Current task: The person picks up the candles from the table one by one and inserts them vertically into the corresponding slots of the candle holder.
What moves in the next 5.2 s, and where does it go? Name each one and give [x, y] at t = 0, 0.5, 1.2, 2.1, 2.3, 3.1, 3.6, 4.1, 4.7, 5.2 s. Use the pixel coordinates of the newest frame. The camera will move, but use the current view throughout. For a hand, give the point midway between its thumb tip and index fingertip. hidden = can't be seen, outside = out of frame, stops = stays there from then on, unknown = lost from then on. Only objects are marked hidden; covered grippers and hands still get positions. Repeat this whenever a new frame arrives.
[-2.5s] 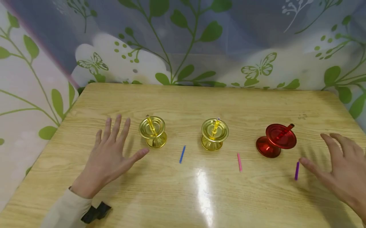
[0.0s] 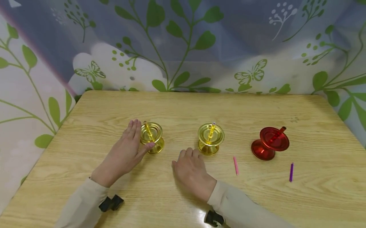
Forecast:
blue candle: hidden hidden [174, 153] [175, 139] [173, 137] [163, 120] [152, 118] [146, 117] [143, 116] [144, 115]
right hand: [181, 159] [181, 158] [180, 155] [181, 144] [181, 142] [169, 125] [156, 121] [148, 120] stops

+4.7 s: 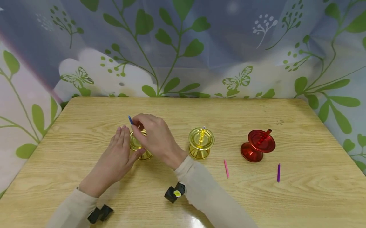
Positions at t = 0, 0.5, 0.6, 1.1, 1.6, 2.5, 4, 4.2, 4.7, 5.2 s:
right hand: [135, 125] [136, 124] [136, 124] [137, 125] [138, 125] [148, 139] [220, 165] [225, 165] [230, 165] [227, 167]

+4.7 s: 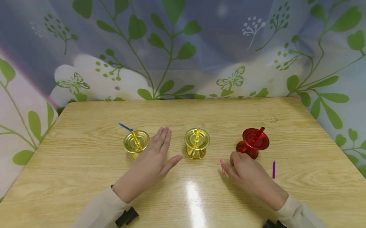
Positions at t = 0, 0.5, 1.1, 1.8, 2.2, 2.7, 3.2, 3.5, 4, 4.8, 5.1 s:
pink candle: [222, 167] [222, 166] [223, 165] [221, 163] [220, 158] [218, 153] [218, 147] [218, 144] [214, 130] [203, 120] [201, 120]
left hand: [176, 142] [190, 138] [194, 136] unknown
right hand: [225, 164] [223, 166] [223, 165] [222, 162] [221, 159] [220, 155] [219, 149] [217, 145] [212, 132] [201, 122] [199, 122]

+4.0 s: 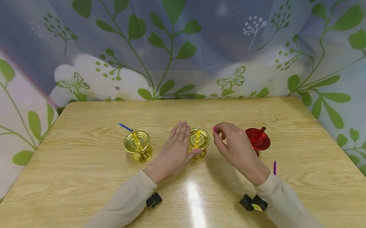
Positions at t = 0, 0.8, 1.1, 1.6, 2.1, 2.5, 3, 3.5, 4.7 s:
pink candle: [215, 130] [203, 120] stops
right hand: [212, 132] [201, 122] [200, 122] [199, 122] stops

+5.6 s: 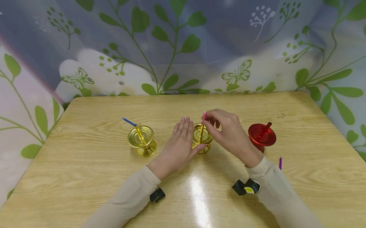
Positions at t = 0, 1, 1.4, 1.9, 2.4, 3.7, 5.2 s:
right hand: [202, 121] [205, 122] [209, 128] [218, 134] [220, 139] [240, 152] [270, 163]

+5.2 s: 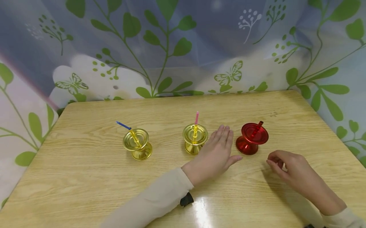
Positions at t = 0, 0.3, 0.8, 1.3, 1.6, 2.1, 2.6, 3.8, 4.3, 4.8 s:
purple candle: [272, 162] [272, 162] [272, 162] [274, 161] [275, 160] [276, 161] [275, 160] [279, 130] [269, 111] [262, 111]
left hand: [234, 142] [240, 138] [243, 135] [247, 133] [246, 132] unknown
right hand: [263, 160] [266, 159] [274, 159] [274, 162] [275, 162] [275, 163] [274, 162] [279, 136] [269, 115] [261, 114]

